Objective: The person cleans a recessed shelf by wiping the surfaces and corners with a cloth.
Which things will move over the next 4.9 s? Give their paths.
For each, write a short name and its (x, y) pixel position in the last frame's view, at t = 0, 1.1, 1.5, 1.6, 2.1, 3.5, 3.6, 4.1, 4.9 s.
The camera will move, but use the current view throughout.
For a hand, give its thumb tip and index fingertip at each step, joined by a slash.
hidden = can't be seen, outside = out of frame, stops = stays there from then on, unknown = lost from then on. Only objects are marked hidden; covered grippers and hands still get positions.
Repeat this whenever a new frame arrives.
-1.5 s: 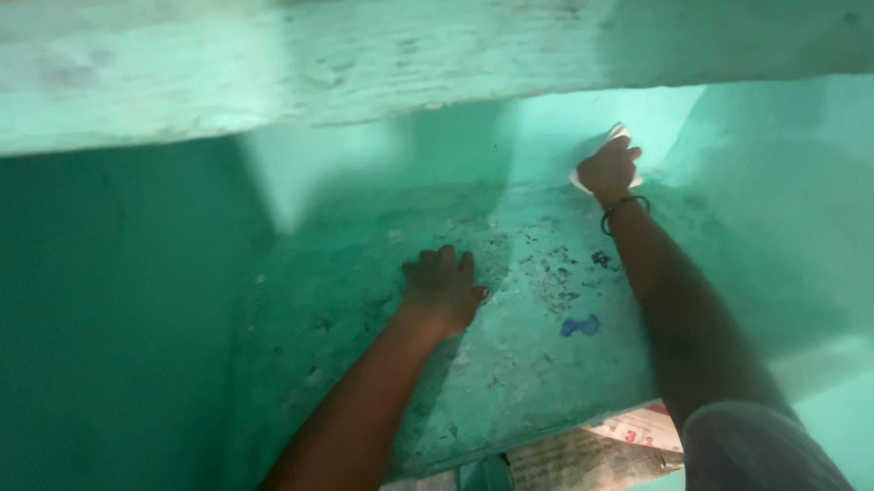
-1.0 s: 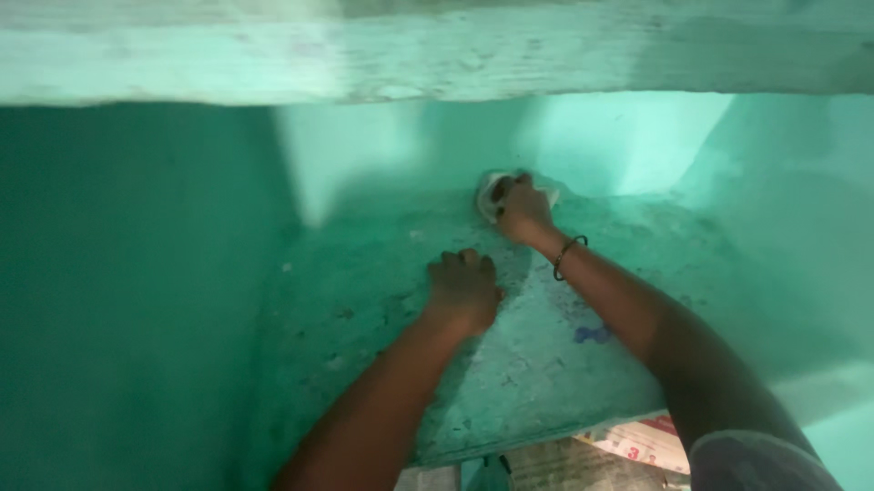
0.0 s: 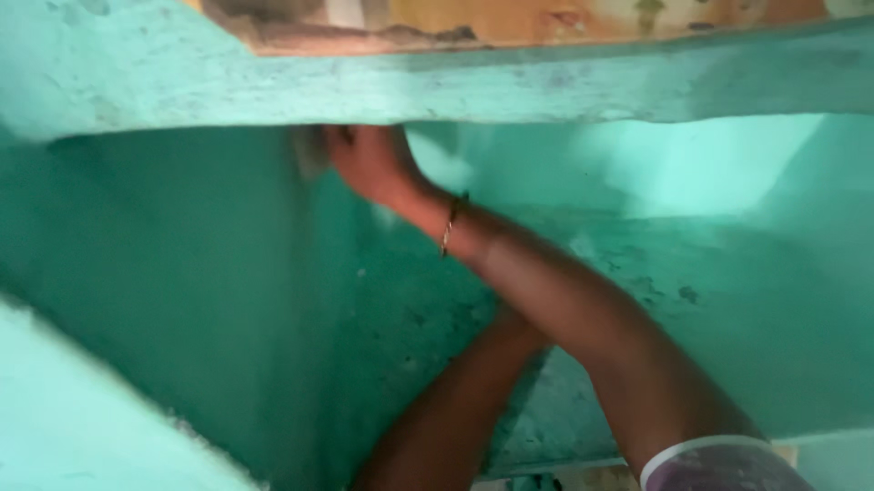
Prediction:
white wiping cloth: (314, 150) (354, 385) (375, 255) (369, 254) (521, 236) (705, 235) (746, 230) (813, 275) (839, 411)
left hand: (576, 306)/(556, 276) (579, 309)/(562, 280) (578, 307)/(560, 279) (577, 307)/(560, 279) (574, 320)/(555, 288) (564, 297)/(537, 255) (564, 297)/(536, 256) (557, 293)/(531, 253) (550, 293)/(526, 243)
right hand: (329, 126)/(320, 107) (377, 392)/(365, 377) (395, 282)/(359, 252) (396, 268)/(356, 243) (542, 262)/(521, 247) (693, 255)/(677, 227) (720, 251)/(713, 226) (803, 306)/(789, 283) (840, 444)/(825, 421)

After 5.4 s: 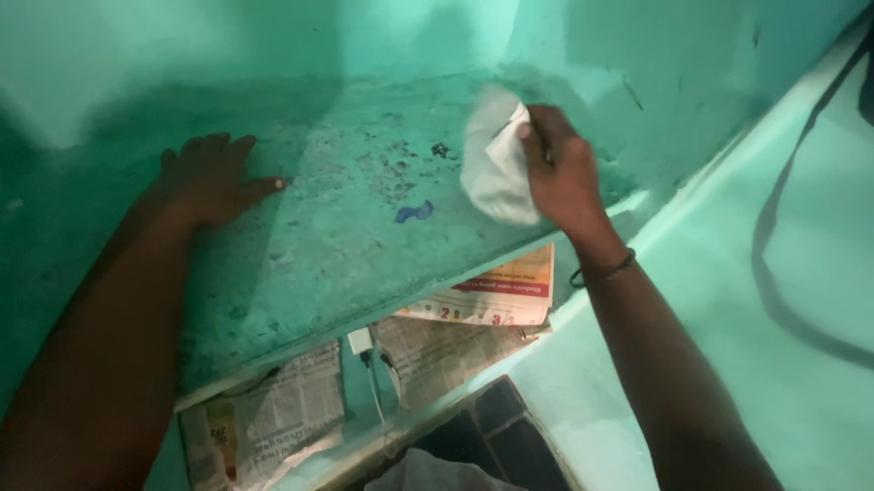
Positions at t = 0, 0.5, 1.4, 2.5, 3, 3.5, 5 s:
white wiping cloth: (500, 161) (527, 144) (446, 160) (108, 200) (113, 310) (402, 289) (550, 182)
left hand: (280, 189)/(245, 138) (278, 191)/(242, 148) (276, 184)/(248, 149) (266, 156)/(279, 97) (291, 115)/(273, 55) (241, 168)/(215, 126) (261, 199)/(246, 167)
right hand: (520, 140)/(509, 139) (481, 171)/(491, 143) (483, 135)/(472, 113) (212, 270)/(204, 237) (186, 329)/(169, 313) (419, 277)/(405, 296) (551, 175)/(535, 154)

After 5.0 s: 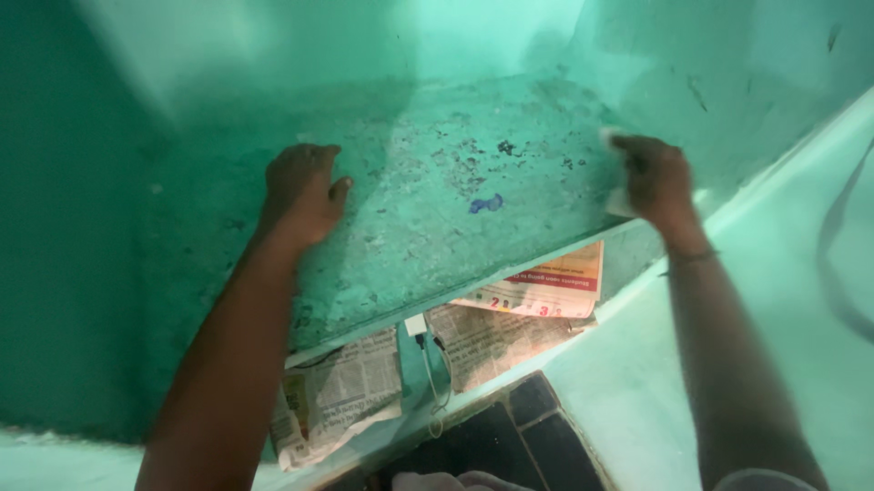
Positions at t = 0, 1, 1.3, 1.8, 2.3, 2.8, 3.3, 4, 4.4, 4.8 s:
white wiping cloth: (621, 172) (379, 153) (421, 125) (521, 98) (571, 92) (583, 112) (643, 160) (652, 233) (599, 179) (599, 179)
left hand: (343, 180)/(330, 149) (351, 188)/(332, 149) (356, 195)/(322, 159) (356, 193)/(323, 163) (357, 191)/(324, 161) (351, 190)/(318, 167) (345, 189)/(319, 169) (350, 189)/(326, 180) (349, 186)/(324, 175) (353, 183)/(326, 171)
right hand: (623, 165)/(608, 143) (360, 169)/(341, 142) (404, 131)/(387, 106) (511, 99)/(495, 81) (554, 87)/(545, 73) (576, 118)/(574, 114) (640, 170)/(639, 158) (661, 197)/(656, 202) (641, 141)/(632, 131) (656, 148)/(643, 142)

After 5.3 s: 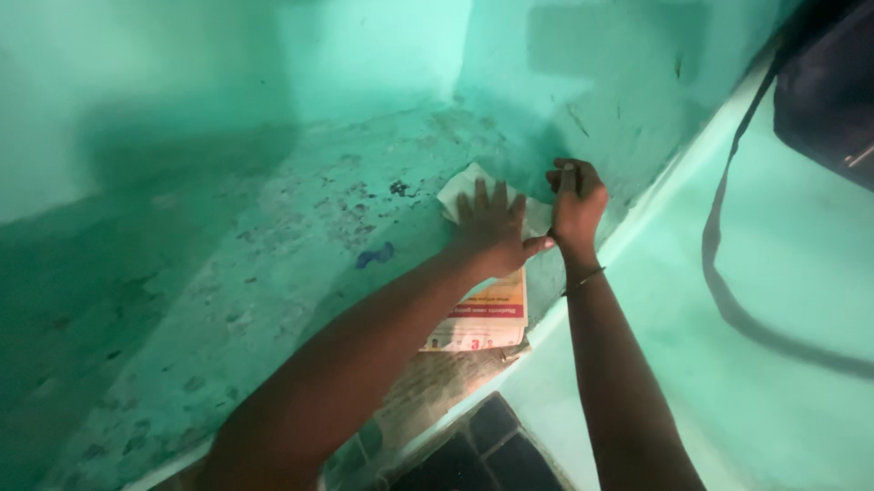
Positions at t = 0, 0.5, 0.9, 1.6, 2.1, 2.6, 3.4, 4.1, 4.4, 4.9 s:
white wiping cloth: (489, 203) (471, 144) (456, 122) (474, 196) (529, 229) (420, 192) (154, 188) (21, 246) (24, 304) (79, 402)
left hand: (544, 241)/(511, 191) (515, 170)/(500, 141) (494, 141)/(479, 119) (507, 234)/(499, 196) (495, 238)/(489, 226) (433, 192)/(415, 151) (204, 201)/(171, 169) (85, 248)/(9, 238) (102, 296)/(11, 294) (166, 398)/(74, 371)

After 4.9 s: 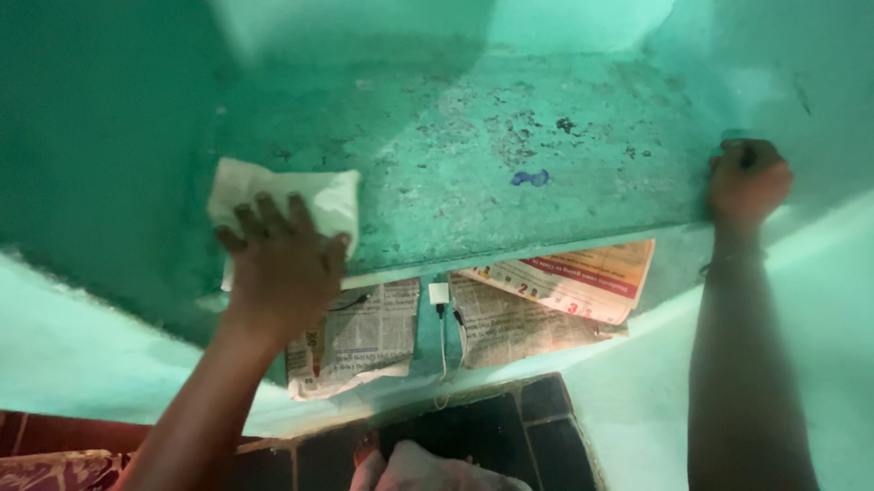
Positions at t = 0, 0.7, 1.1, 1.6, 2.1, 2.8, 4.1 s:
white wiping cloth: (284, 214) (365, 180) (369, 166) (375, 131) (423, 96) (523, 95) (667, 138)
left hand: (339, 232)/(287, 191) (450, 174)/(401, 127) (454, 168)/(421, 109) (448, 144)/(396, 102) (477, 114)/(455, 79) (564, 115)/(559, 83) (710, 173)/(722, 140)
right hand: (741, 154)/(726, 151) (740, 156)/(725, 154) (737, 156)/(724, 153) (744, 152)/(731, 150) (739, 149)/(727, 148) (746, 158)/(732, 155) (816, 172)/(799, 164)

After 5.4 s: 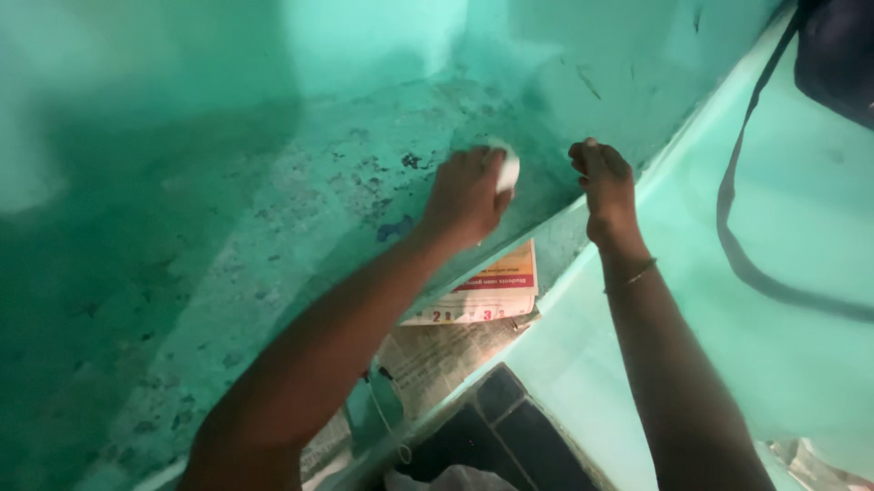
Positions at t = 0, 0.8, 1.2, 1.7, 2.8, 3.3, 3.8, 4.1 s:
white wiping cloth: (494, 169) (449, 154) (455, 112) (339, 124) (400, 227) (365, 169) (142, 209) (41, 255)
left hand: (515, 187)/(501, 153) (419, 253)/(375, 171) (420, 258)/(373, 195) (298, 183)/(265, 163) (204, 211)/(139, 169) (164, 187)/(89, 143) (123, 154)/(56, 127) (91, 145)/(31, 122)
right hand: (591, 137)/(571, 148) (449, 176)/(455, 154) (439, 128)/(443, 106) (316, 168)/(310, 133) (413, 191)/(412, 162) (322, 183)/(325, 150) (101, 225)/(116, 180) (83, 250)/(90, 209)

